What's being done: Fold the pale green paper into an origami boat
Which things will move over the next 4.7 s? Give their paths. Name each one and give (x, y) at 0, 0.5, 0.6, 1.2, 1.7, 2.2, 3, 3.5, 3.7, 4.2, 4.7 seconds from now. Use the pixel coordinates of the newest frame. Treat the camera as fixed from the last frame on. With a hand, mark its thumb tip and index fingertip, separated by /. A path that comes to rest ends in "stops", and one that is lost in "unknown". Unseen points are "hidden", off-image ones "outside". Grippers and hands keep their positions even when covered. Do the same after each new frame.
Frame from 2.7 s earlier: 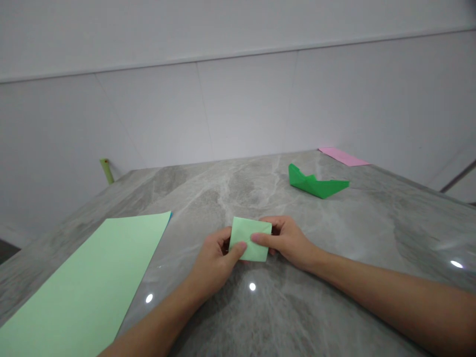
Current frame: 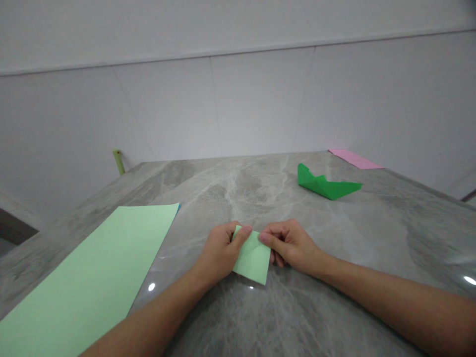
pale green folded origami paper: (251, 255) (248, 246) (250, 248) (251, 246) (250, 234) (246, 227) (249, 250) (249, 258) (249, 256) (254, 267) (249, 247)
left hand: (251, 227)/(244, 247) (255, 242)/(247, 247) (257, 248)/(248, 254) (263, 257)/(265, 252) (261, 247)/(263, 240) (260, 241)/(260, 242) (246, 223)/(242, 244) (243, 221)/(235, 242) (242, 219)/(237, 239) (256, 233)/(252, 244) (256, 240)/(251, 249)
right hand: (256, 235)/(264, 252) (256, 236)/(265, 253) (255, 237)/(262, 250) (254, 234)/(260, 238) (255, 230)/(268, 241) (254, 239)/(268, 245) (254, 237)/(263, 249) (253, 241)/(264, 256) (254, 241)/(265, 256) (253, 244)/(263, 264) (253, 238)/(261, 253)

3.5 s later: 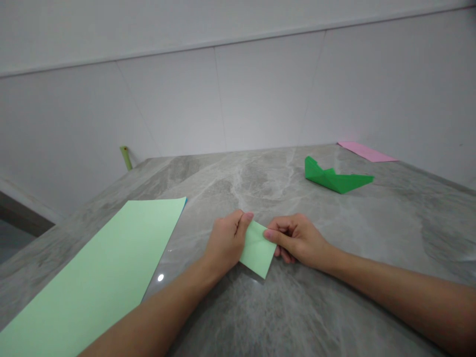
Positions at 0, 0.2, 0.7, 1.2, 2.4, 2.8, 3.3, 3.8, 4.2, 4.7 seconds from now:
pale green folded origami paper: (257, 249) (257, 247) (262, 257) (256, 238) (259, 220) (260, 216) (262, 215) (264, 230) (267, 239) (262, 230)
left hand: (250, 214)/(243, 234) (250, 211)/(244, 230) (264, 225)/(259, 236) (263, 232)/(259, 240) (266, 229)/(262, 252) (265, 236)/(266, 250) (271, 230)/(269, 252) (276, 238)/(272, 250) (273, 238)/(268, 250) (256, 216)/(260, 220)
right hand: (262, 233)/(272, 247) (262, 233)/(273, 247) (261, 236)/(271, 255) (261, 229)/(269, 245) (260, 234)/(267, 240) (266, 222)/(277, 233) (266, 229)/(273, 242) (269, 223)/(272, 242) (267, 223)/(275, 236) (266, 219)/(268, 230)

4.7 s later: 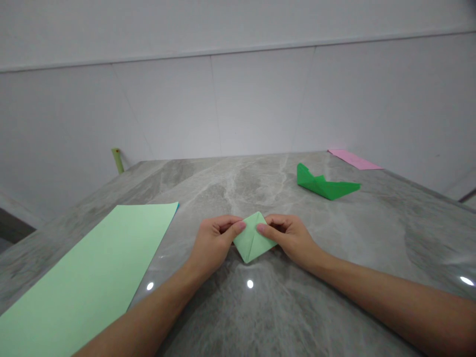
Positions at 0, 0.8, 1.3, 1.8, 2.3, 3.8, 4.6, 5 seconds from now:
pale green folded origami paper: (254, 237) (257, 236) (256, 240) (255, 239) (255, 237) (251, 240) (249, 214) (252, 217)
left hand: (247, 223)/(251, 227) (251, 230)/(259, 228) (252, 232)/(260, 228) (252, 232)/(263, 228) (254, 237)/(259, 223) (251, 228)/(258, 229) (208, 197)/(214, 199) (235, 207)/(229, 204)
right hand: (258, 227)/(259, 237) (266, 230)/(256, 225) (264, 231)/(262, 233) (263, 232)/(262, 232) (264, 231)/(261, 232) (267, 227)/(264, 232) (290, 205)/(286, 212) (288, 203)/(288, 208)

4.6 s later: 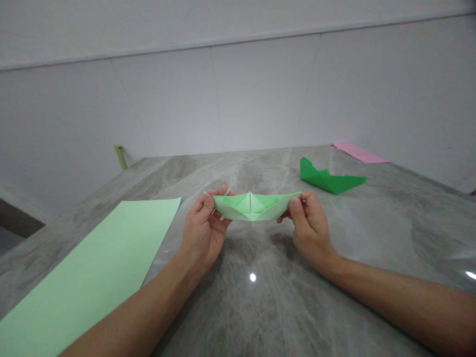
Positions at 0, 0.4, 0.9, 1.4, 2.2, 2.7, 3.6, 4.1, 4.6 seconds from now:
pale green folded origami paper: (251, 208) (255, 211) (258, 213) (244, 207) (248, 212) (246, 222) (259, 237) (255, 242) (246, 239)
left hand: (210, 191)/(216, 194) (237, 201)/(231, 198) (266, 239)/(250, 199) (246, 214)/(230, 195) (244, 206)/(242, 199) (260, 222)/(254, 211) (260, 219)/(260, 230) (253, 220)/(249, 239) (261, 223)/(255, 239)
right hand: (293, 198)/(289, 205) (292, 197)/(291, 202) (285, 201)/(285, 205) (284, 202)/(284, 205) (260, 224)/(260, 229) (260, 227)/(266, 241) (262, 226)/(276, 239) (258, 231)/(274, 249) (261, 233)/(255, 210)

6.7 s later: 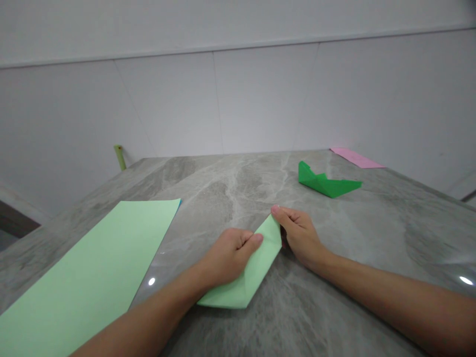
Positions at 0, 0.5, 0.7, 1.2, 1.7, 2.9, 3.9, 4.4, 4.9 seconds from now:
pale green folded origami paper: (251, 264) (249, 255) (250, 258) (267, 261) (258, 240) (232, 207) (255, 237) (252, 246) (245, 260)
left hand: (265, 236)/(245, 254) (258, 224)/(256, 250) (261, 227)/(268, 254) (265, 235)/(261, 264) (258, 226)/(257, 247) (241, 211)/(241, 245) (250, 216)/(247, 234) (256, 226)/(248, 245) (260, 237)/(244, 254)
right hand: (272, 207)/(280, 231) (263, 220)/(273, 242) (261, 222)/(268, 241) (266, 215)/(270, 240) (258, 228)/(266, 255) (251, 258)/(261, 267) (256, 242)/(275, 271) (261, 231)/(283, 256) (267, 219)/(278, 241)

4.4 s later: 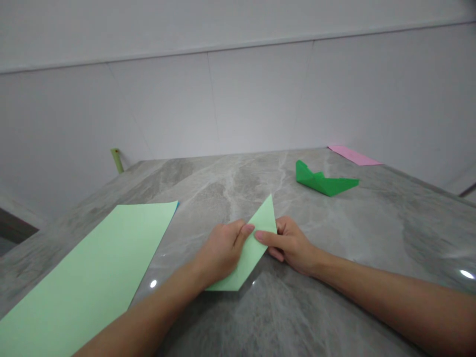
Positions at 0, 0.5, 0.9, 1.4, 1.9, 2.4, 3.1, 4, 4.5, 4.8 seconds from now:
pale green folded origami paper: (248, 248) (241, 263) (243, 259) (245, 237) (253, 242) (253, 245) (254, 247) (246, 255) (241, 273) (241, 280)
left hand: (252, 227)/(245, 247) (255, 238)/(240, 257) (252, 226)/(245, 247) (252, 227)/(253, 204) (250, 234)/(255, 224) (253, 238)/(255, 236) (252, 233)/(255, 240) (262, 235)/(269, 247) (261, 243)/(249, 264) (263, 245)/(246, 266)
right hand: (256, 233)/(279, 257) (263, 220)/(275, 242) (273, 200)/(268, 206) (250, 235)/(248, 218) (257, 231)/(251, 226) (256, 238)/(250, 230) (251, 238)/(247, 229) (252, 232)/(255, 236) (256, 227)/(262, 242) (265, 214)/(277, 236)

